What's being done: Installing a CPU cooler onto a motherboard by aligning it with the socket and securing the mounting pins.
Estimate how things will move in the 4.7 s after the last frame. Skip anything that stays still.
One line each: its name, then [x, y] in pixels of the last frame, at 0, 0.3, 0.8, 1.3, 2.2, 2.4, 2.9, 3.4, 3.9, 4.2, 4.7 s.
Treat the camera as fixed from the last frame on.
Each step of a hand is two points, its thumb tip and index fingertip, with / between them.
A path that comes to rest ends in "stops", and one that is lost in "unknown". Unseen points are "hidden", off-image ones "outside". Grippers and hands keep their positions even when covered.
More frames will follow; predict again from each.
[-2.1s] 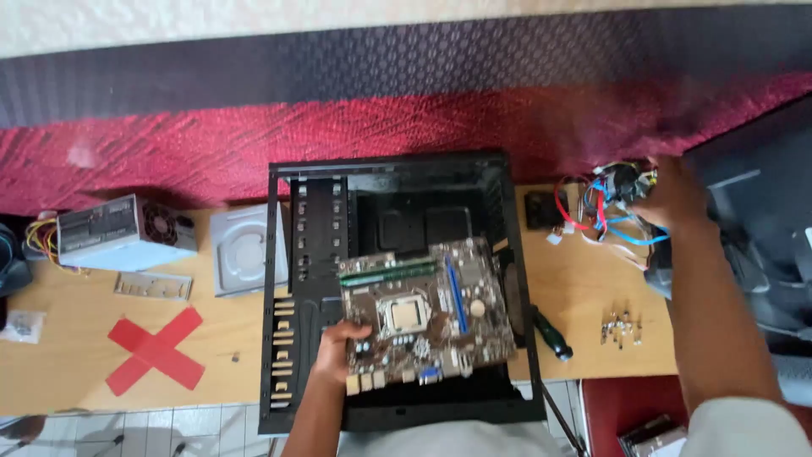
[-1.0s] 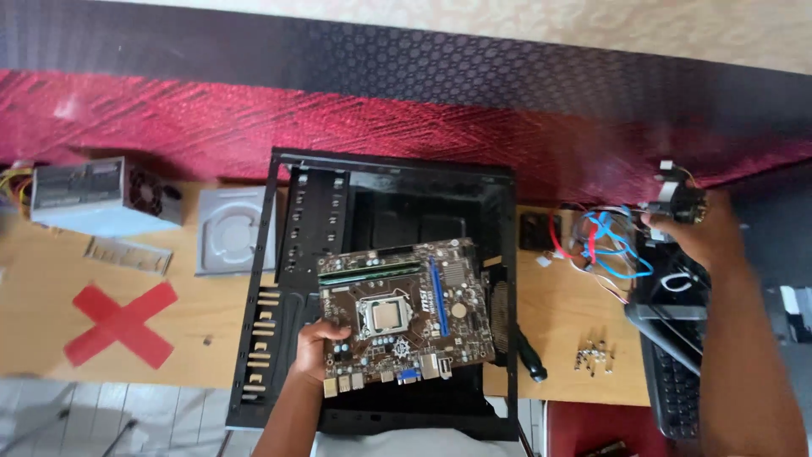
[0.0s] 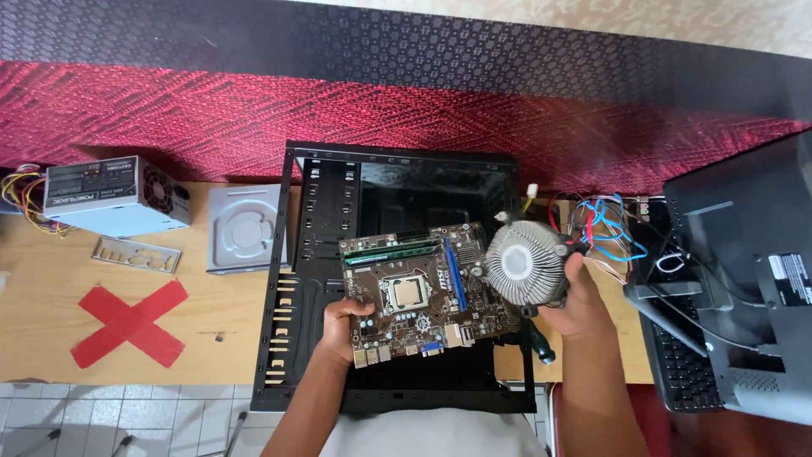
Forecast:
brown MSI motherboard: [425, 294] [425, 294] [426, 297] [422, 291] [425, 291] [426, 293] [429, 295] [433, 299] [433, 300] [431, 292] [420, 272]
CPU cooler with fan and cable: [525, 263] [500, 264] [498, 267] [475, 282] [455, 336] [447, 327] [438, 311] [435, 308] [434, 309] [441, 298] [492, 279]
left hand: [368, 313]/[364, 291] [369, 311]/[366, 290] [372, 312]/[372, 297] [372, 322]/[376, 294] [370, 322]/[370, 322] [372, 325]/[363, 327] [375, 323]/[371, 320] [379, 323]/[380, 289] [378, 325]/[380, 296] [383, 330]/[385, 291] [417, 330]/[415, 308]
right hand: [575, 255]/[536, 222] [547, 243]/[494, 233] [487, 303]/[497, 253] [462, 319]/[498, 228] [457, 353]/[490, 323] [443, 357]/[479, 300] [437, 348]/[463, 268] [435, 338]/[458, 258] [433, 343]/[453, 260] [435, 337]/[468, 256] [475, 324]/[519, 254]

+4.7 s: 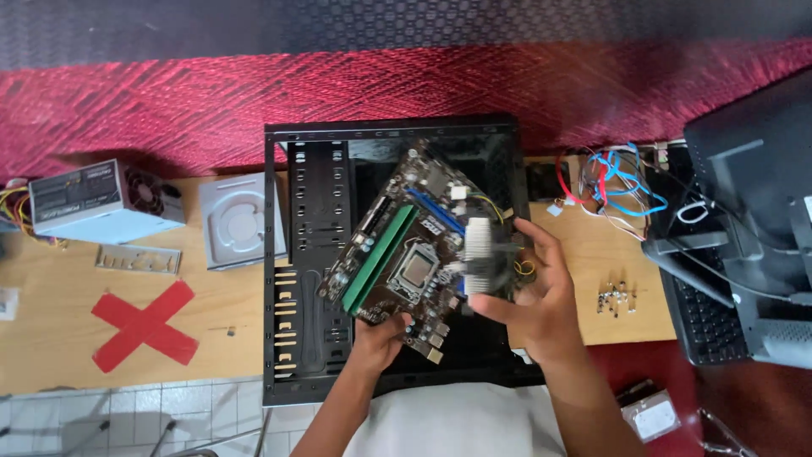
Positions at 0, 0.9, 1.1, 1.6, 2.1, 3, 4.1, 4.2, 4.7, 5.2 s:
brown MSI motherboard: [416, 254] [444, 265] [455, 265] [426, 260] [402, 250] [448, 278] [416, 264] stops
CPU cooler with fan and cable: [490, 258] [462, 330] [461, 314] [433, 288] [395, 269] [465, 296] [427, 291] [429, 291] [431, 293] [442, 297]
left hand: [418, 314]/[413, 293] [422, 323]/[408, 319] [434, 333]/[423, 317] [425, 312]/[409, 271] [367, 295]/[383, 263] [406, 295]/[404, 263] [394, 302]/[395, 271] [395, 306]/[395, 275] [394, 305]/[396, 277] [397, 315]/[401, 280]
right hand: [474, 309]/[519, 227] [459, 307]/[450, 316] [448, 285]/[456, 299] [454, 299]/[442, 306] [460, 313]/[481, 277] [494, 288]/[493, 255] [426, 332]/[419, 276] [428, 334]/[422, 274] [430, 329]/[417, 277] [441, 336]/[420, 299]

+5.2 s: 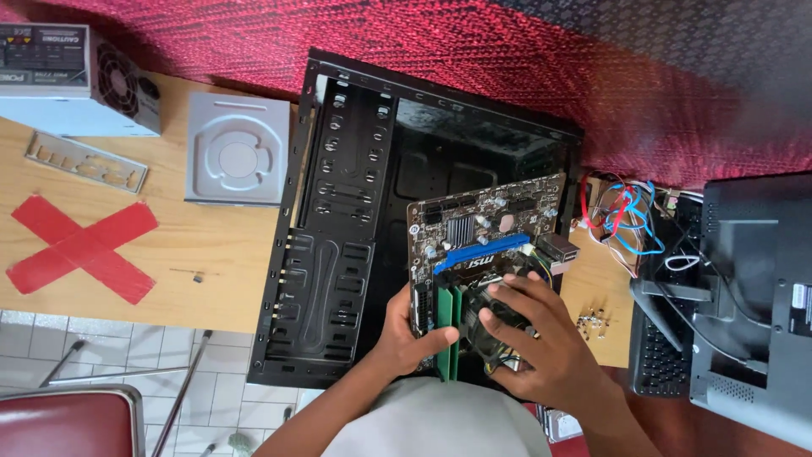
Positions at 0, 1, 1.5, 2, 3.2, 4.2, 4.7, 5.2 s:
brown MSI motherboard: [486, 273] [489, 269] [478, 286] [465, 285] [464, 282] [485, 271] [463, 264] [470, 260]
CPU cooler with fan and cable: [500, 317] [503, 317] [497, 311] [483, 307] [484, 306] [498, 303] [487, 295] [493, 299]
left hand: [454, 330]/[453, 285] [460, 326]/[457, 278] [467, 314]/[433, 246] [461, 307]/[427, 247] [462, 309]/[424, 243] [469, 325]/[445, 266] [452, 317]/[392, 259] [463, 324]/[426, 261]
right hand: [483, 354]/[483, 318] [477, 347]/[479, 304] [496, 290]/[481, 263] [461, 270]/[454, 270] [458, 275]/[461, 271] [469, 296]/[469, 285] [472, 345]/[548, 257] [482, 344]/[539, 263]

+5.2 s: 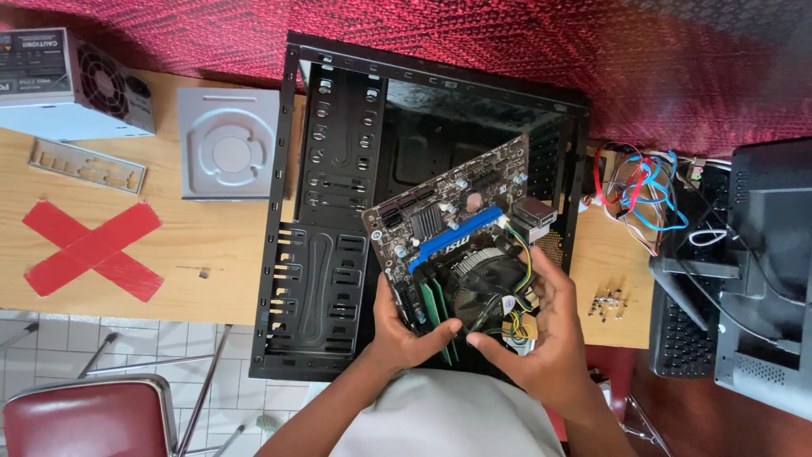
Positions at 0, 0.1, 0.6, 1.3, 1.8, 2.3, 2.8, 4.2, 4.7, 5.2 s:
brown MSI motherboard: [462, 251] [461, 251] [460, 252] [463, 251] [466, 252] [480, 257] [474, 252] [480, 268] [476, 258] [478, 267]
CPU cooler with fan and cable: [487, 291] [487, 290] [486, 287] [480, 281] [479, 283] [500, 303] [492, 295] [486, 305] [488, 307] [492, 306]
left hand: [455, 319]/[417, 253] [455, 318]/[418, 253] [451, 308]/[411, 239] [442, 294]/[396, 231] [449, 302]/[400, 233] [460, 322]/[427, 250] [454, 311]/[424, 243] [440, 305]/[412, 247] [446, 317]/[420, 246] [448, 313]/[403, 259]
right hand: [477, 338]/[537, 251] [478, 337]/[536, 253] [544, 275]/[567, 241] [563, 259]/[608, 227] [568, 262]/[576, 254] [542, 265]/[534, 259] [545, 260]/[522, 266] [543, 251]/[529, 265] [536, 280]/[526, 275] [532, 268]/[533, 257]

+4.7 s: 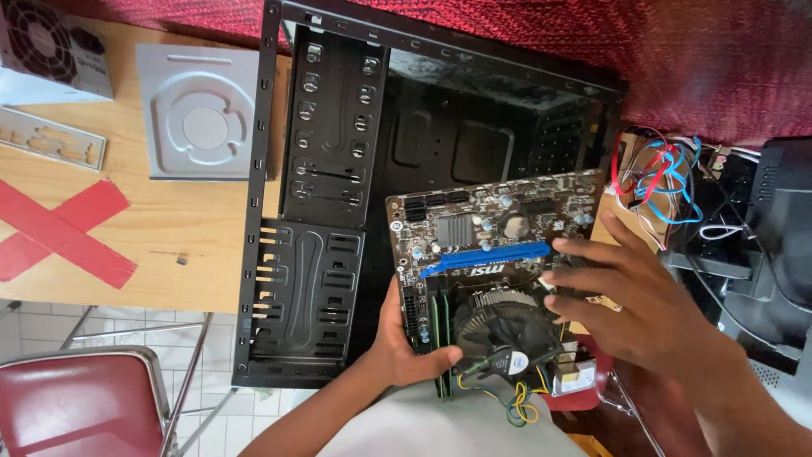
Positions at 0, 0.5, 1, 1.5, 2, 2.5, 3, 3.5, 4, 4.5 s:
brown MSI motherboard: [491, 279] [487, 274] [472, 263] [475, 271] [480, 278] [482, 281] [480, 266] [468, 271] [465, 266] [463, 259]
CPU cooler with fan and cable: [502, 338] [501, 319] [496, 300] [501, 305] [510, 324] [511, 329] [481, 279] [497, 302] [496, 303] [495, 314]
left hand: [455, 348]/[427, 259] [453, 328]/[403, 257] [449, 302]/[413, 235] [444, 294]/[412, 233] [446, 306]/[419, 235] [451, 307]/[427, 241] [438, 299]/[422, 255] [462, 292]/[392, 244] [467, 296]/[397, 237] [450, 316]/[379, 252]
right hand: [559, 309]/[547, 302] [555, 293]/[557, 281] [489, 380]/[520, 260] [519, 349]/[514, 255] [522, 368]/[519, 275] [520, 369]/[525, 283] [606, 335]/[624, 321] [547, 329]/[540, 319] [535, 331]/[543, 323] [535, 346]/[546, 339]

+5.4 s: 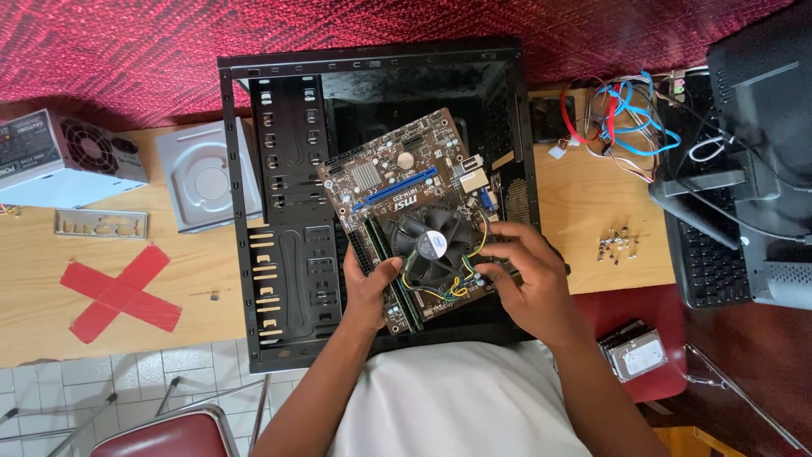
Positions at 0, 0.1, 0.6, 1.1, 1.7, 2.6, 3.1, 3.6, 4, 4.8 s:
brown MSI motherboard: [414, 221] [414, 220] [433, 227] [443, 245] [432, 238] [434, 239] [433, 237] [436, 237] [428, 237] [427, 238]
CPU cooler with fan and cable: [431, 245] [432, 245] [452, 258] [457, 270] [447, 266] [451, 262] [452, 262] [456, 259] [450, 256] [451, 255]
left hand: [396, 261]/[352, 246] [396, 260]/[350, 246] [406, 280]/[366, 231] [422, 277]/[374, 235] [413, 271]/[359, 235] [421, 257]/[359, 213] [427, 259]/[361, 211] [421, 264]/[363, 222] [418, 257]/[357, 216] [423, 257]/[362, 208]
right hand: [480, 260]/[480, 252] [484, 257]/[480, 250] [524, 262]/[524, 259] [497, 268]/[524, 209] [506, 249]/[531, 246] [538, 236]/[525, 220] [531, 224]/[519, 209] [532, 182]/[527, 173] [521, 213]/[516, 203] [467, 200]/[460, 196]

